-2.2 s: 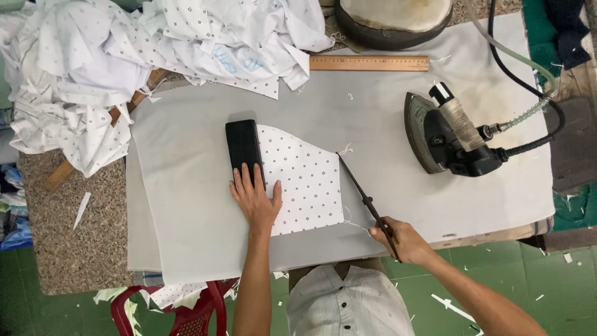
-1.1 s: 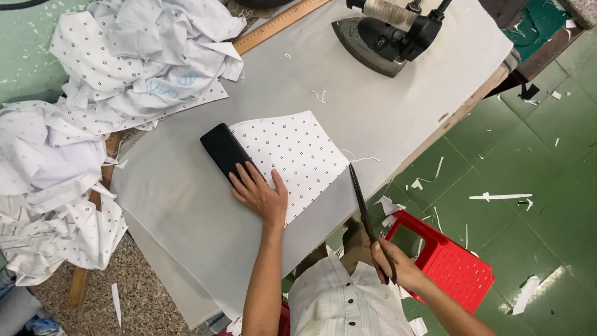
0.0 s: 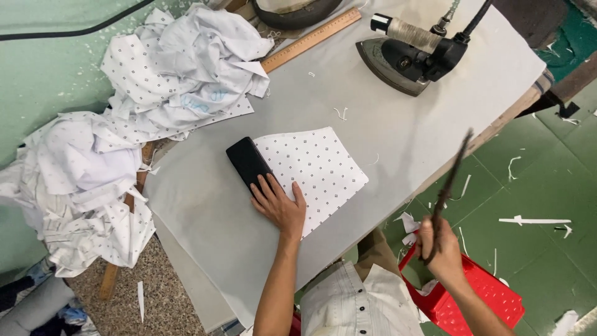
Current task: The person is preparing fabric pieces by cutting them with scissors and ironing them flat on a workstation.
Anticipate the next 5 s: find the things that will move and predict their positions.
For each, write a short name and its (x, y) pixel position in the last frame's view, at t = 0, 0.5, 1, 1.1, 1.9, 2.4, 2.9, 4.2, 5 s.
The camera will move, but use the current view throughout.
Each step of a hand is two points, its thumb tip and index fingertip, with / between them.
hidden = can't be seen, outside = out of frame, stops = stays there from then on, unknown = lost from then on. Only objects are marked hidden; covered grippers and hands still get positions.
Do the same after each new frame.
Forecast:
large dark tailor's scissors: (443, 198) (310, 98) (294, 82) stops
black rectangular pressing block: (251, 166) (251, 166) (250, 165) (251, 165) (213, 211) (213, 211) (213, 211) (213, 211) (211, 207)
folded white dotted fabric piece: (313, 174) (313, 174) (313, 174) (313, 174) (313, 174) (302, 171) (331, 152) (285, 172) (185, 254)
left hand: (293, 182)/(268, 175) (298, 181)/(268, 173) (295, 180)/(268, 173) (291, 179)/(267, 172) (276, 207)/(250, 211) (300, 222)/(299, 224) (358, 184)/(321, 180) (257, 197)/(253, 192) (259, 206)/(231, 203)
right hand: (423, 221)/(418, 230) (342, 114)/(326, 99) (346, 145)/(333, 128) (377, 163)/(360, 144) (389, 45)/(404, 31) (393, 49)/(408, 37) (394, 51)/(410, 41) (382, 37)/(399, 22) (399, 58)/(418, 46)

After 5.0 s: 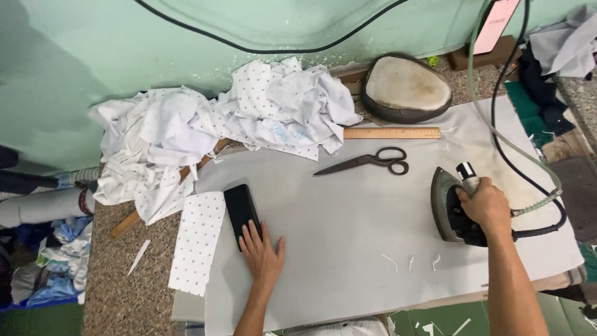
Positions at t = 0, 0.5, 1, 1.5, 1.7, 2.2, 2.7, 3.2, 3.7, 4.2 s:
black rectangular pressing block: (243, 216) (251, 184) stops
white sleeve fabric piece with faint stripes: hidden hidden hidden (322, 111) (322, 110) (336, 123) (353, 220) (356, 223) (360, 225) (279, 232)
left hand: (282, 238)/(262, 222) (299, 177)/(299, 164) (313, 220)/(291, 210) (314, 219)/(292, 210) (314, 219)/(292, 210) (314, 219)/(293, 210) (313, 222)/(293, 210) (345, 248)/(343, 239) (352, 253)/(330, 248) (252, 246)/(235, 235)
right hand: (460, 189)/(480, 188) (468, 172)/(487, 173) (475, 145)/(497, 118) (358, 151)/(355, 144) (349, 131)/(352, 130) (379, 186)/(378, 159) (411, 254)/(418, 232) (416, 241)/(423, 221) (406, 247)/(410, 228) (400, 245)/(404, 226)

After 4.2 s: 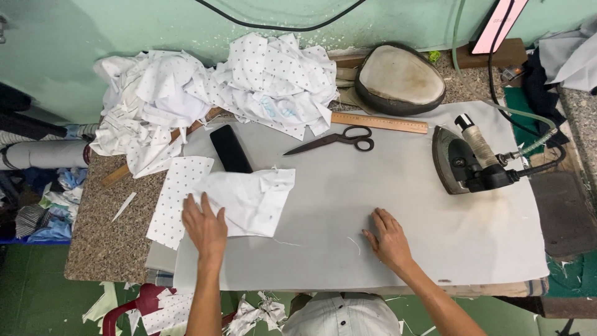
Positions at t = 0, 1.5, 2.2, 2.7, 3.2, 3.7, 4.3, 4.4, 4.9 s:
white sleeve fabric piece with faint stripes: (247, 201) (339, 257) (346, 244) (336, 248) (335, 241) (324, 171) (326, 197) (318, 200) (318, 200)
left hand: (221, 209)/(205, 196) (323, 159)/(316, 142) (330, 115)/(311, 106) (347, 205)/(344, 185) (284, 223)/(289, 204) (219, 196)/(226, 183) (263, 252)/(264, 227) (280, 243)/(272, 221) (289, 240)/(277, 218)
right hand: (364, 231)/(373, 215) (384, 236)/(386, 239) (385, 238)/(383, 236) (368, 240)/(365, 238) (366, 242)/(362, 233) (421, 197)/(405, 181) (368, 253)/(368, 227) (336, 264)/(339, 237) (498, 268)/(528, 265)

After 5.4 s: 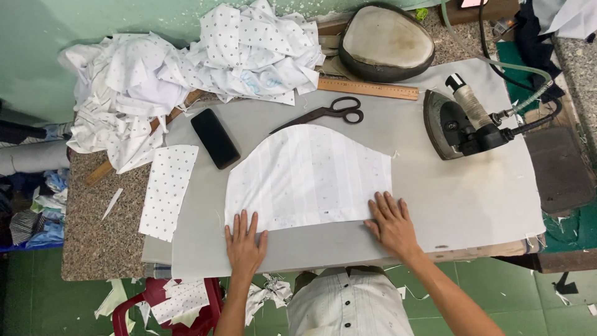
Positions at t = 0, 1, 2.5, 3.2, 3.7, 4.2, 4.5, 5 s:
large dark tailor's scissors: (323, 112) (323, 112) (323, 112) (311, 100) stops
black rectangular pressing block: (215, 138) (215, 138) (215, 138) (215, 138) (215, 138) (210, 131) (218, 145) (241, 165)
steam iron with wrapped handle: (460, 123) (457, 122) (388, 206) (394, 199) (394, 200) (397, 200) (397, 201) (403, 196)
left hand: (266, 232)/(255, 213) (422, 239)/(407, 208) (302, 216)/(291, 189) (281, 107)/(272, 104) (322, 174)/(323, 153) (236, 142)/(218, 124) (231, 158)/(213, 133) (250, 171)/(238, 148)
right hand: (366, 223)/(370, 199) (477, 127)/(481, 117) (382, 179)/(400, 192) (390, 172)/(407, 187) (389, 174)/(407, 186) (393, 172)/(411, 185) (391, 173)/(411, 185) (397, 168)/(414, 181)

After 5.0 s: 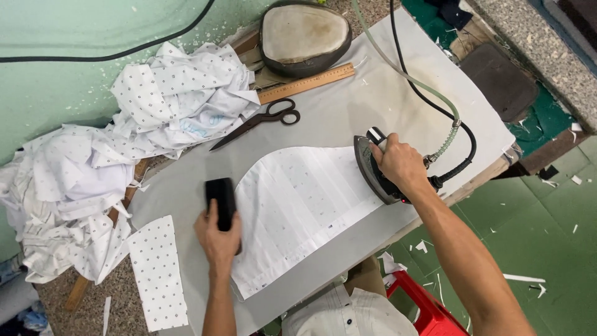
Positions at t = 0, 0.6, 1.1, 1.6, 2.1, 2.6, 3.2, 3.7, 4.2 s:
black rectangular pressing block: (223, 215) (389, 174) (384, 184) stops
steam iron with wrapped handle: (388, 169) (410, 117) (397, 118) (314, 238) (266, 273) (265, 272) (267, 274) (265, 282) (283, 272)
left hand: (235, 215)/(212, 199) (406, 188)/(385, 171) (245, 278)/(224, 278) (287, 278)/(265, 268) (207, 275)/(194, 270) (226, 237)/(224, 237) (206, 252)/(201, 256) (225, 330)/(217, 331) (251, 290)/(231, 285)
right hand: (371, 147)/(391, 150) (392, 101)/(408, 98) (383, 117)/(379, 93) (306, 256)/(297, 236) (254, 295)/(255, 274) (252, 299)/(252, 275) (254, 299)/(256, 275) (250, 299)/(244, 281) (266, 288)/(262, 267)

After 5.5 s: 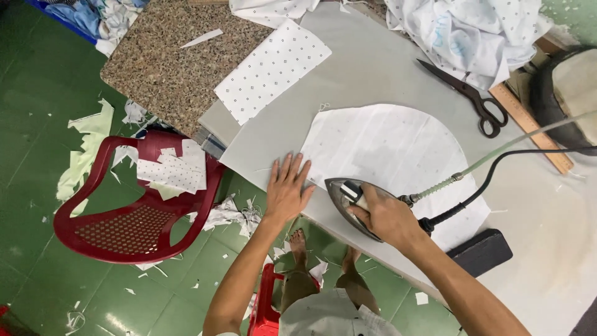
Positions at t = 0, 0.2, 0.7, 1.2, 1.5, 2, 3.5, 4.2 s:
black rectangular pressing block: (476, 256) (476, 256) (478, 253) (486, 235) (401, 206) (369, 207) (313, 181) (367, 118)
steam iron with wrapped handle: (370, 210) (351, 189) (325, 169) (343, 184) (331, 174) (307, 156) (348, 124) (473, 178)
left hand: (315, 185)/(310, 161) (301, 174)/(292, 152) (444, 263)/(439, 271) (450, 252)/(451, 243) (394, 227)/(397, 208) (389, 218)/(387, 202) (324, 189)/(319, 168) (379, 128)/(384, 104)
right hand: (351, 209)/(362, 189) (329, 189)/(343, 174) (297, 163)/(315, 150) (316, 185)/(328, 172) (302, 178)/(315, 165) (279, 161)/(291, 148) (316, 109)/(336, 106) (464, 153)/(476, 163)

